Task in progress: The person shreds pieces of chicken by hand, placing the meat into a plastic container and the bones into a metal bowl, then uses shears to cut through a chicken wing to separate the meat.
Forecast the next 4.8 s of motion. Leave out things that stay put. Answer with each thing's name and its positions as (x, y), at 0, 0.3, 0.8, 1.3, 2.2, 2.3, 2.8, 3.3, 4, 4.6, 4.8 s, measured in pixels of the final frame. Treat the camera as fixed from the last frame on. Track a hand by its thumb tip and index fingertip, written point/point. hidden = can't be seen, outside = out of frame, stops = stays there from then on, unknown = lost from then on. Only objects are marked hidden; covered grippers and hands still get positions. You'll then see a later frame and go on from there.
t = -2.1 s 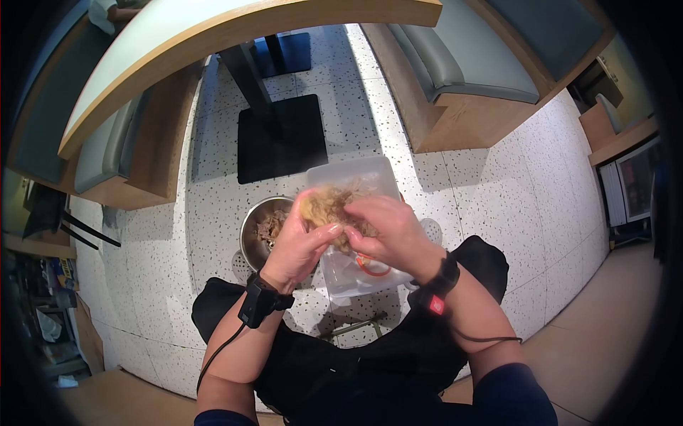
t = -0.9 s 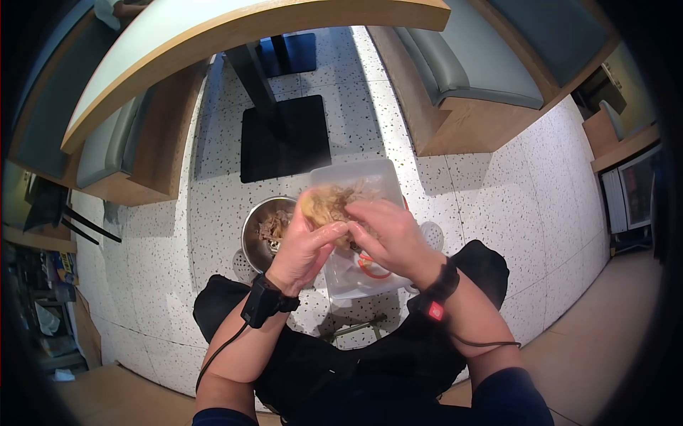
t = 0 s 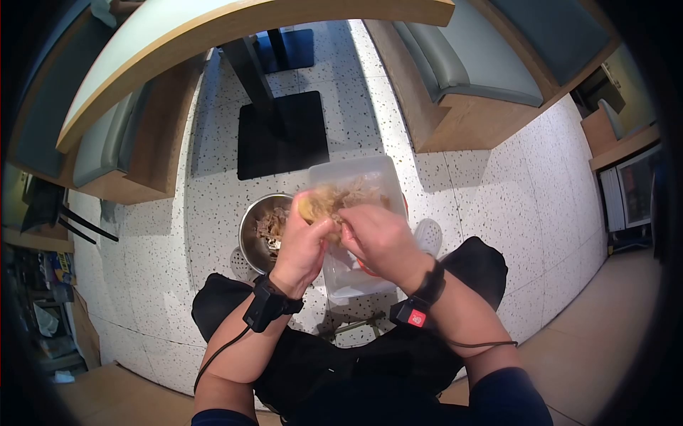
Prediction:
cooked chicken piece with yellow skin: (320, 210) (320, 211) (318, 214) (319, 216) (314, 219) (313, 219) (315, 215) (298, 224) (205, 228) (307, 238) (320, 233)
left hand: (332, 224)/(323, 188) (331, 226)/(324, 190) (332, 223)/(321, 193) (332, 226)/(322, 190) (327, 227)/(318, 199) (327, 227)/(317, 201) (320, 218)/(313, 193) (298, 237)/(299, 201) (207, 237)/(196, 207) (316, 256)/(313, 219) (327, 253)/(325, 215)
right hand: (345, 232)/(346, 213) (347, 230)/(346, 216) (347, 224)/(345, 211) (347, 226)/(347, 215) (337, 233)/(333, 215) (336, 231)/(334, 213) (344, 208)/(344, 202) (375, 183)/(373, 178) (258, 225)/(263, 208) (331, 244)/(324, 221) (342, 244)/(336, 218)

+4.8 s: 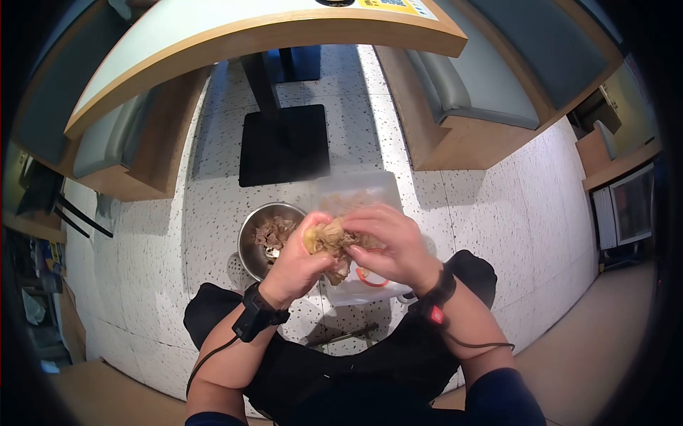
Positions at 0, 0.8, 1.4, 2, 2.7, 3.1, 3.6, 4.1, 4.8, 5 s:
cooked chicken piece with yellow skin: (331, 241) (342, 245) (332, 249) (329, 241) (332, 240) (332, 236) (335, 250) (329, 270) (337, 240) (335, 229)
left hand: (336, 260)/(335, 224) (337, 276)/(353, 223) (346, 265)/(342, 237) (345, 251)/(332, 233) (348, 250)/(341, 236) (348, 241)/(346, 225) (344, 257)/(347, 242) (328, 285)/(325, 265) (325, 242)/(316, 234) (319, 232)/(309, 223)
right hand: (352, 251)/(348, 226) (363, 235)/(352, 216) (355, 251)/(351, 232) (351, 245)/(353, 225) (353, 246)/(354, 231) (360, 236)/(369, 223) (363, 246)/(361, 244) (359, 268)/(363, 270) (359, 251)/(367, 251) (354, 238)/(358, 242)

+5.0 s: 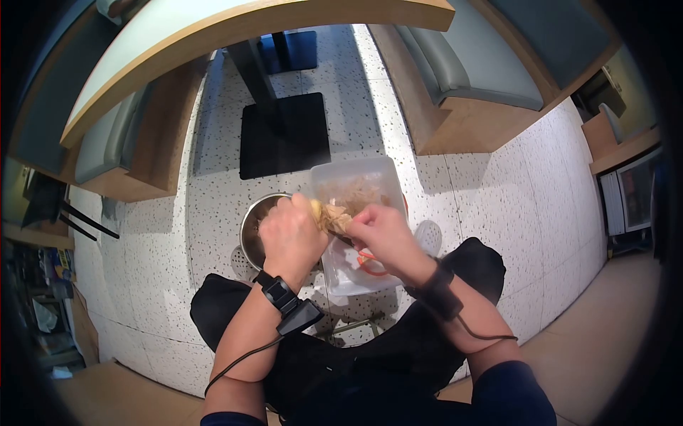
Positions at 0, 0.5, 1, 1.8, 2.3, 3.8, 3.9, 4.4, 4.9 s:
cooked chicken piece with yellow skin: (330, 218) (334, 211) (331, 213) (316, 225) (236, 229) (333, 224) stops
left hand: (314, 221)/(302, 213) (313, 209)/(304, 202) (327, 218)/(314, 211) (321, 234)/(309, 225) (249, 237)/(236, 224) (337, 239)/(347, 207) (340, 235)/(345, 200) (337, 229)/(341, 201) (341, 231)/(346, 207)
right hand: (349, 227)/(353, 231) (358, 215)/(360, 218) (360, 207)/(359, 198) (383, 188)/(380, 187) (358, 188)/(355, 187) (368, 225)/(363, 214) (364, 225)/(360, 212) (349, 228)/(353, 207) (348, 226)/(351, 212)

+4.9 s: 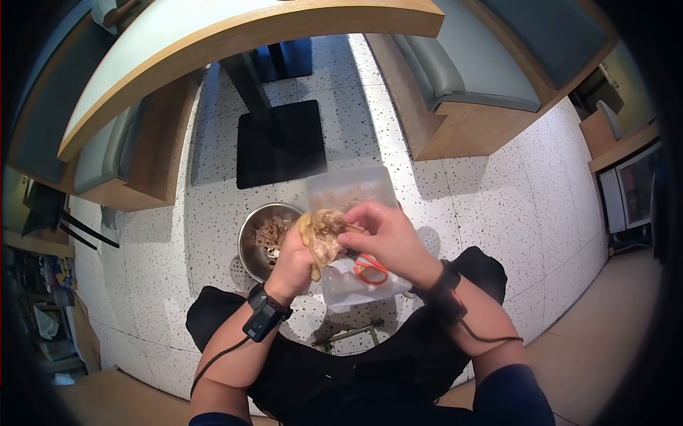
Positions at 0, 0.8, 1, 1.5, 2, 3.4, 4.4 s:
cooked chicken piece with yellow skin: (323, 235) (315, 227) (312, 227) (309, 231) (312, 230) (304, 230) (206, 236)
left hand: (334, 244)/(338, 219) (318, 232)/(298, 224) (314, 232)/(293, 224) (312, 238)/(297, 228) (315, 235)/(298, 226) (303, 237)/(306, 229) (206, 242)/(212, 220)
right hand: (341, 239)/(344, 224) (347, 234)/(351, 233) (348, 231)/(353, 230) (338, 236)/(333, 230) (335, 241)/(335, 241) (348, 226)/(346, 217) (255, 248)/(252, 229)

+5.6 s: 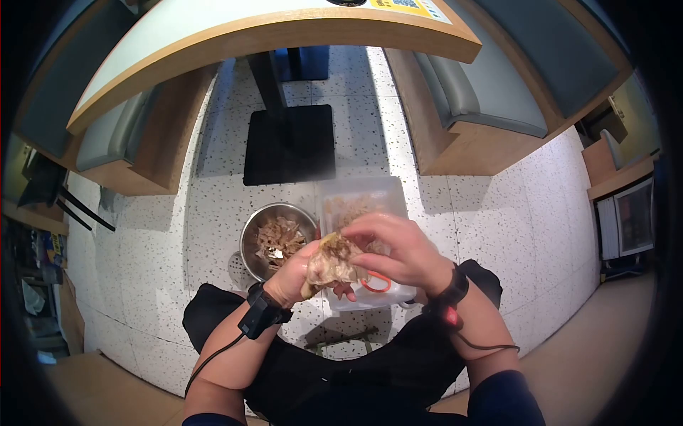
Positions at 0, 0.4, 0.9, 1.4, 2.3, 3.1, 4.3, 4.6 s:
cooked chicken piece with yellow skin: (331, 263) (324, 265) (342, 287) (355, 271) (351, 250) (338, 260) stops
left hand: (338, 264)/(360, 247) (305, 261)/(347, 256) (333, 280)/(367, 278) (356, 288)/(367, 251) (358, 260)/(358, 237) (340, 260)/(343, 248) (340, 268)/(342, 256) (339, 269)/(339, 255)
right hand: (355, 262)/(347, 234) (361, 273)/(341, 247) (361, 248)/(354, 245) (369, 241)/(373, 244) (374, 211)/(366, 223) (352, 248)/(357, 240) (355, 262)/(362, 249) (353, 263)/(362, 256)

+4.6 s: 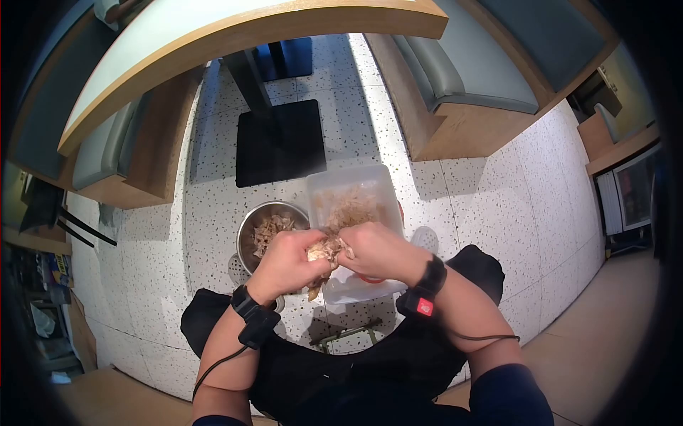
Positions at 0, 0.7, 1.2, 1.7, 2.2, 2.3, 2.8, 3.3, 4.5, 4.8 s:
cooked chicken piece with yellow skin: (324, 257) (322, 251) (328, 269) (301, 254) (325, 255) (330, 255) (353, 256) stops
small pale strip of chicken meat: hidden hidden hidden hidden (382, 225) (381, 222) (372, 211) (377, 203) (363, 206) (361, 208)
left hand: (326, 263)/(326, 249) (320, 253)/(333, 231) (325, 273)/(331, 250) (305, 265)/(306, 241) (358, 273)/(360, 258) (358, 269)/(359, 255) (369, 220)/(369, 208) (348, 205)/(349, 194) (362, 214)/(359, 212) (353, 206)/(355, 207)
right hand: (341, 255)/(351, 248) (349, 225)/(340, 236) (353, 251)/(363, 269) (372, 254)/(376, 264) (381, 232)/(379, 219) (381, 231)/(381, 219) (372, 220)/(367, 219) (378, 208)/(371, 212) (365, 208)/(367, 211) (369, 198)/(362, 209)

